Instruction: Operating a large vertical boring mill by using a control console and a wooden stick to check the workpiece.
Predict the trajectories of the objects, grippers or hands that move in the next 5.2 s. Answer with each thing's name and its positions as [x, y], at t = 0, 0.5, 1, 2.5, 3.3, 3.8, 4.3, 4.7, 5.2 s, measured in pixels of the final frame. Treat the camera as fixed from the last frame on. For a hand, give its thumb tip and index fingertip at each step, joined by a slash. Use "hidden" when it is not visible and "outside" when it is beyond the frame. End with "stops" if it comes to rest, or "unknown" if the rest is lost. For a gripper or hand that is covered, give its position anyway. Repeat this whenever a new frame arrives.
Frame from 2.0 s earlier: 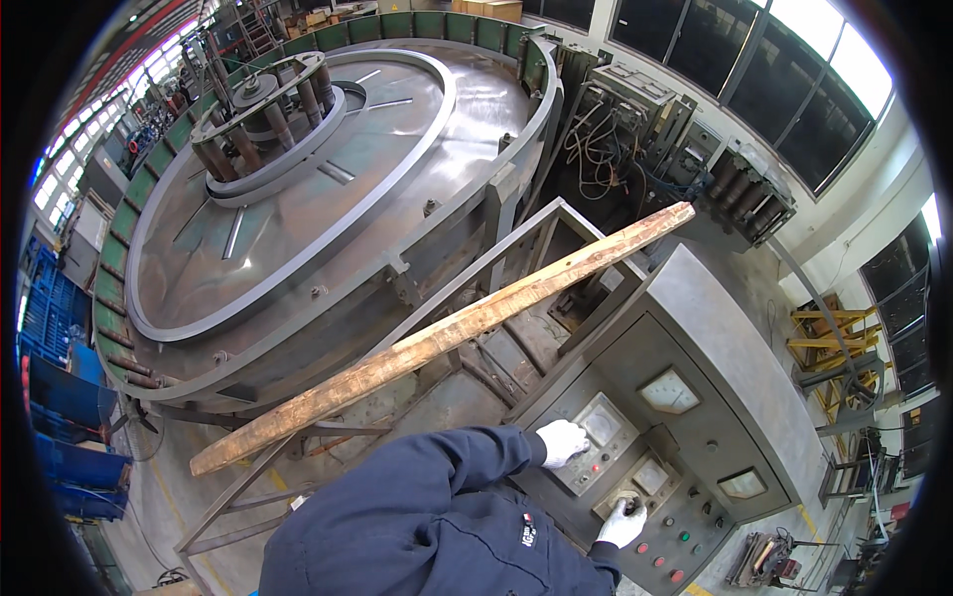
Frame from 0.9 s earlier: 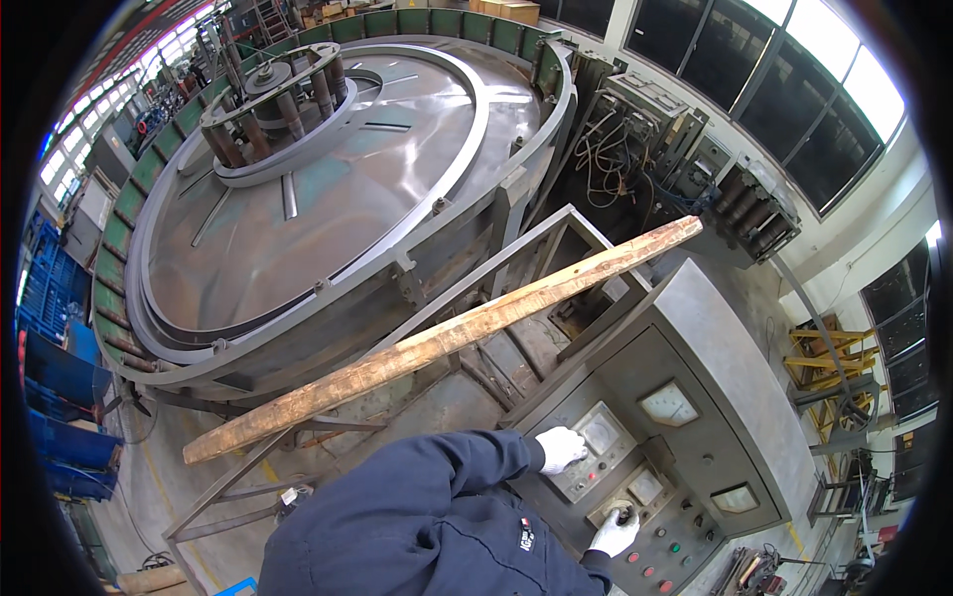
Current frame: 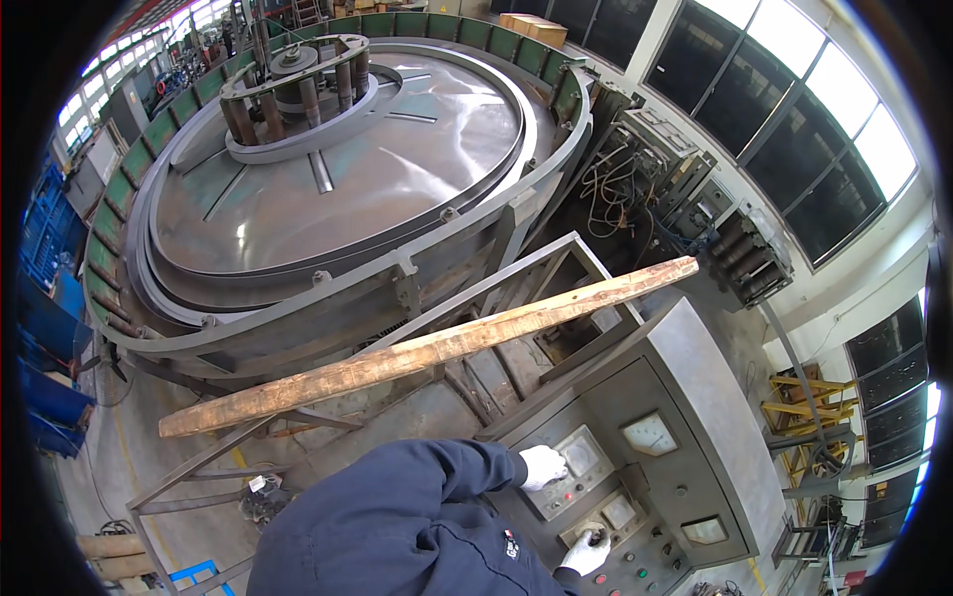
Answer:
black rotary knob on grey panel: [561, 468] [562, 467] [562, 467] [556, 469] [541, 469] [550, 477] [559, 472] stops

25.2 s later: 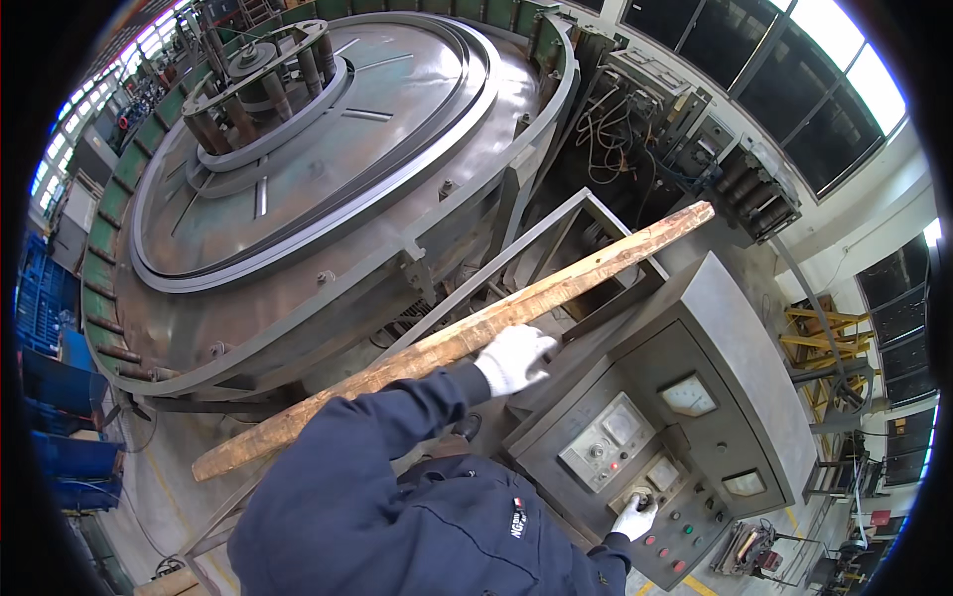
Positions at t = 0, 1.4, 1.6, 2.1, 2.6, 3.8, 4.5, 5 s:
left hand: [541, 377]/[548, 344] [442, 373]/[433, 328] stops

